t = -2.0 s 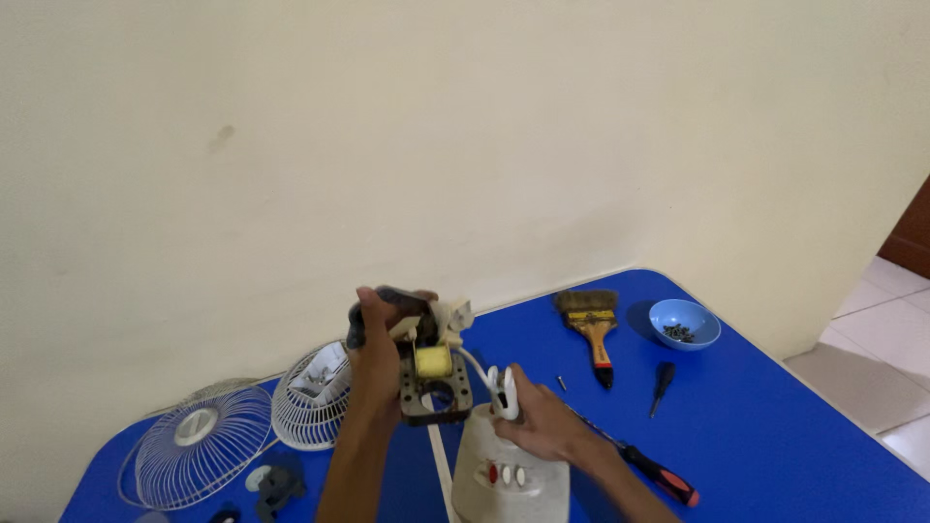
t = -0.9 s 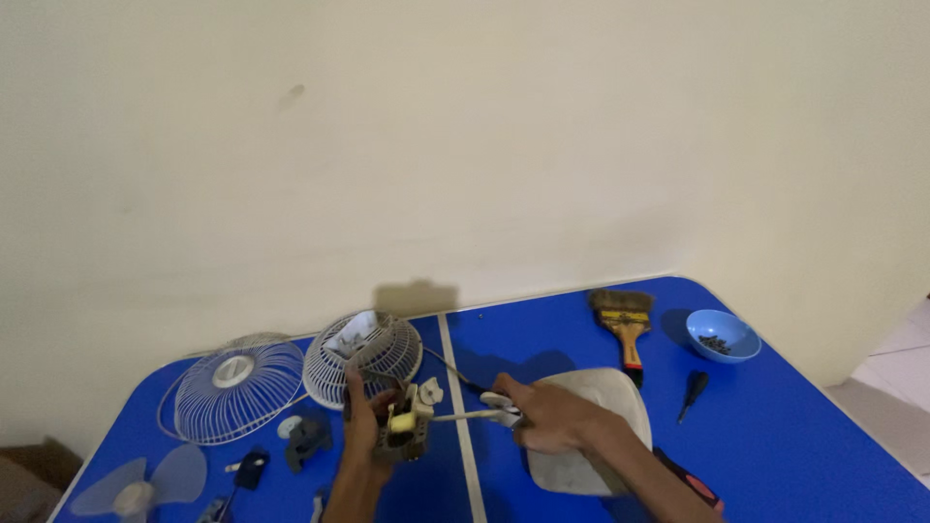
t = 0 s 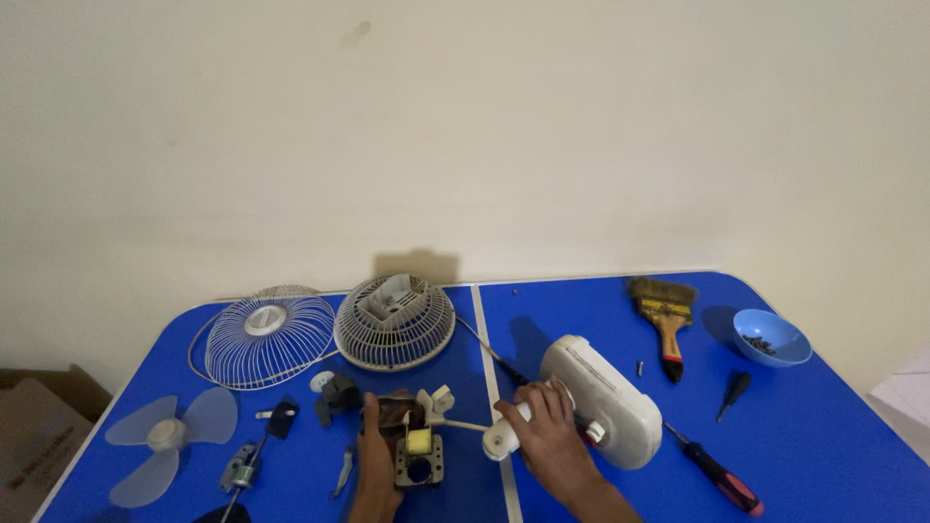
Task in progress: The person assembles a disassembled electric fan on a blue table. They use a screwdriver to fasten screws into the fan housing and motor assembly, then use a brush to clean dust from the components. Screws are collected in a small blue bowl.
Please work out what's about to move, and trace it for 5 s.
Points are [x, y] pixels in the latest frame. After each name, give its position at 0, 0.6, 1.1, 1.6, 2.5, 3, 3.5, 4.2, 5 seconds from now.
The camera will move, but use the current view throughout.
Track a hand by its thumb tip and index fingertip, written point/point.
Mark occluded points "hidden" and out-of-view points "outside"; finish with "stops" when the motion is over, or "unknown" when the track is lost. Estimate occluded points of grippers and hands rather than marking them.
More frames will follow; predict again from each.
white fan base: [593, 404] [592, 419] [575, 416] stops
short metal bolt: [639, 368] [639, 368] [639, 368] [639, 368] hidden hidden [797, 341] outside [902, 394]
small metal nut: [514, 292] [514, 292] [514, 292] [514, 292] hidden hidden [789, 309] outside [900, 389]
left hand: [370, 396]/[406, 397] [379, 400]/[397, 401] [386, 405]/[386, 398] [475, 323]/[463, 306] [520, 310]/[517, 298] [566, 287]/[560, 287] [779, 313]/[778, 314] [912, 389]/[914, 392] [885, 392]/[885, 387]
right hand: [527, 439]/[499, 403] [518, 461]/[503, 415] [510, 486]/[528, 442] [689, 375]/[684, 365] [644, 378]/[641, 360] [660, 358]/[648, 355] [814, 350]/[798, 336] outside [911, 398]/[896, 402]

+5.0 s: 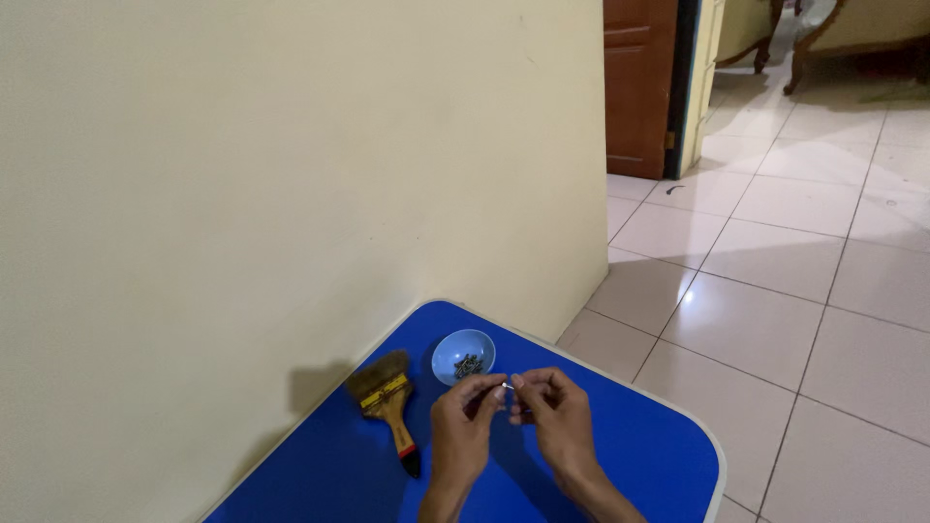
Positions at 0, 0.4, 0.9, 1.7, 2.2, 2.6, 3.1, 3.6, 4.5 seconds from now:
left hand: [499, 390]/[502, 380] [494, 387]/[497, 372] [447, 392]/[426, 374] outside/[241, 510] outside outside outside outside outside
right hand: [518, 379]/[517, 384] [508, 369]/[508, 374] [479, 345]/[490, 341] [397, 451]/[400, 434] outside outside outside outside outside

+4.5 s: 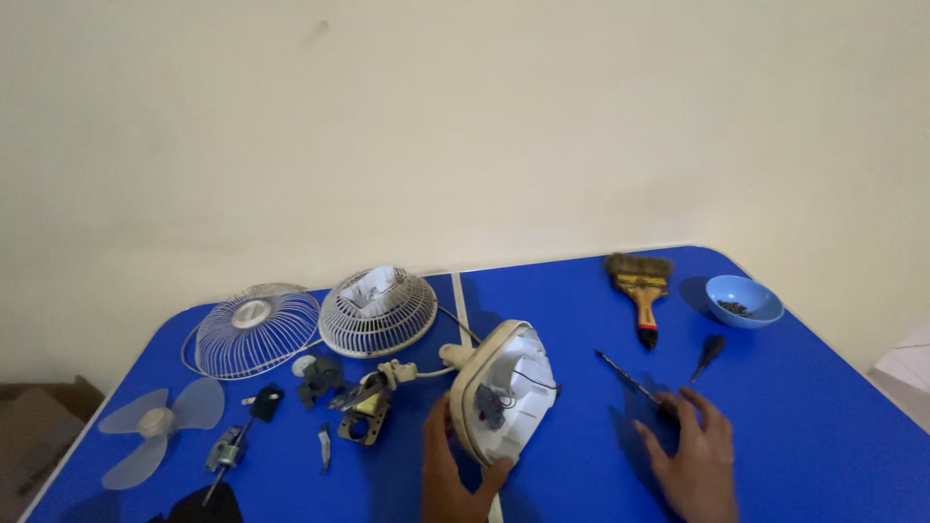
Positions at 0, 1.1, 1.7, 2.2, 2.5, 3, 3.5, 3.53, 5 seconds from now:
white fan base: [501, 392] [495, 357] [489, 353] stops
long red and black screwdriver: [657, 404] [604, 410] [564, 385] [561, 375] [558, 368] [570, 372] [563, 373] [562, 372] [559, 366]
left hand: [506, 460]/[449, 399] [490, 380]/[472, 357] [486, 378]/[474, 360] [490, 380]/[479, 359] [493, 383]/[480, 364] [499, 383]/[480, 357] [497, 380]/[483, 361] stops
right hand: [642, 425]/[666, 395] [608, 420]/[609, 403] [569, 394]/[571, 371] [566, 375]/[577, 373] [557, 370]/[575, 373] [578, 372]/[601, 385] [568, 373]/[582, 369] [571, 379]/[580, 368] [572, 385]/[583, 364]

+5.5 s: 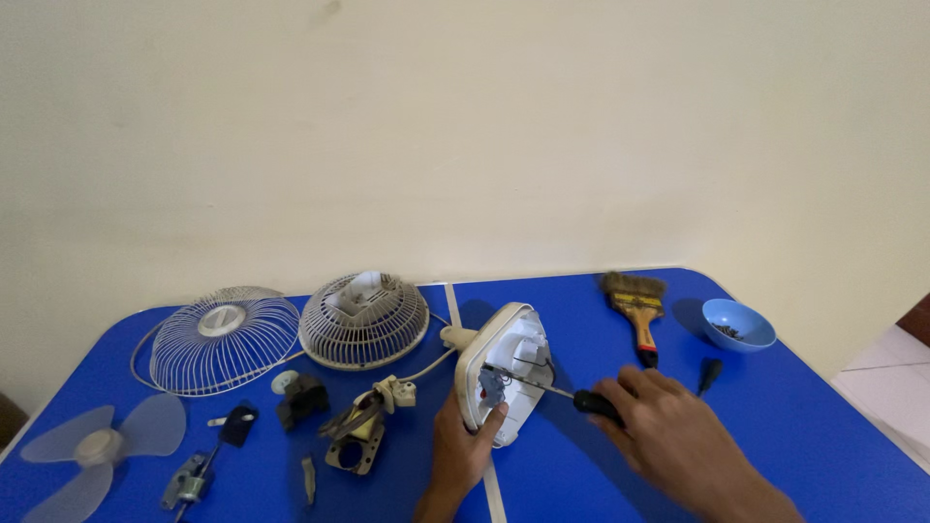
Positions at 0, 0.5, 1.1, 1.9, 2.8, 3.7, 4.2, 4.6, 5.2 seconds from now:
long red and black screwdriver: [587, 402] [586, 406] [591, 410] [662, 468] [792, 480] [855, 464] [866, 458] [867, 451] [751, 465]
left hand: [503, 405]/[488, 382] [502, 407]/[487, 381] [503, 406]/[488, 390] [501, 413]/[441, 369] [641, 418]/[639, 408] [747, 339]/[745, 335] [749, 351]/[741, 335] [694, 366]/[695, 341] [579, 426]/[581, 400]
right hand: [596, 423]/[602, 393] [598, 427]/[606, 396] [612, 434]/[612, 398] [668, 490]/[672, 457] [791, 494]/[802, 487] [858, 469]/[869, 478] [872, 463]/[872, 474] [873, 457]/[876, 467] [769, 479]/[757, 481]

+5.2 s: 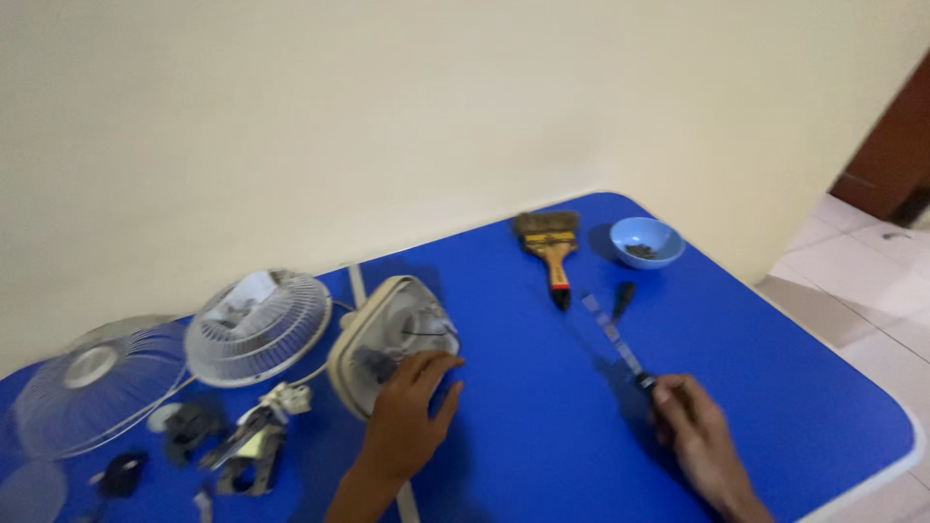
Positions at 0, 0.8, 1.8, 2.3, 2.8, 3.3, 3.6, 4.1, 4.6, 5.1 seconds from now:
white fan base: [392, 346] [389, 345] [385, 346] [382, 343] [373, 340] stops
long red and black screwdriver: [647, 382] [495, 416] [490, 405] [478, 397] [472, 392] [456, 386] [462, 386] [473, 384] stops
left hand: [456, 390]/[455, 363] [385, 420]/[354, 374] [388, 419]/[307, 363] [387, 420]/[328, 358] [379, 410]/[327, 360] [362, 403]/[316, 357] stops
right hand: [662, 393]/[653, 396] [502, 424]/[511, 414] [493, 417]/[504, 405] [484, 394]/[503, 409] [476, 387]/[493, 396] [460, 400]/[474, 380] [461, 389]/[481, 363] [483, 389]/[501, 385] [468, 388]/[495, 398] [477, 396]/[498, 396]

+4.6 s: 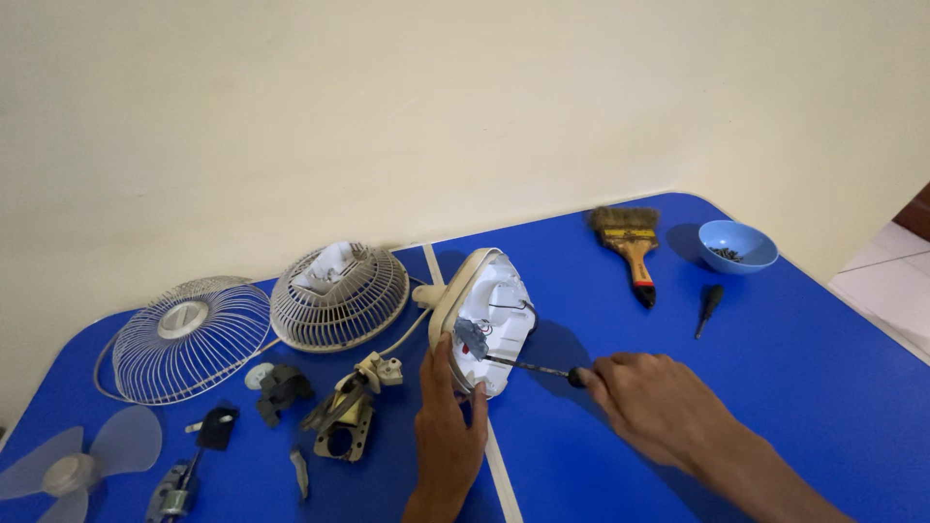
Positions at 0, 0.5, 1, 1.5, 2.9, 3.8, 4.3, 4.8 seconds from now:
long red and black screwdriver: [578, 378] [580, 381] [585, 383] [588, 380] [592, 392] [667, 410] [713, 422] [851, 380]
small screw: hidden hidden hidden hidden hidden [547, 361] [595, 371] hidden
left hand: [481, 383]/[441, 333] [481, 382]/[440, 335] [481, 385]/[439, 336] [482, 386]/[441, 337] [481, 386]/[437, 338] [501, 396]/[478, 353] [596, 373]/[593, 362] [689, 314]/[687, 307]
right hand: [586, 379]/[609, 392] [592, 388]/[610, 390] [599, 397]/[609, 390] [594, 391]/[601, 376] [597, 417]/[597, 373] [680, 434]/[667, 389] [723, 444]/[707, 406] [852, 396]/[866, 377]

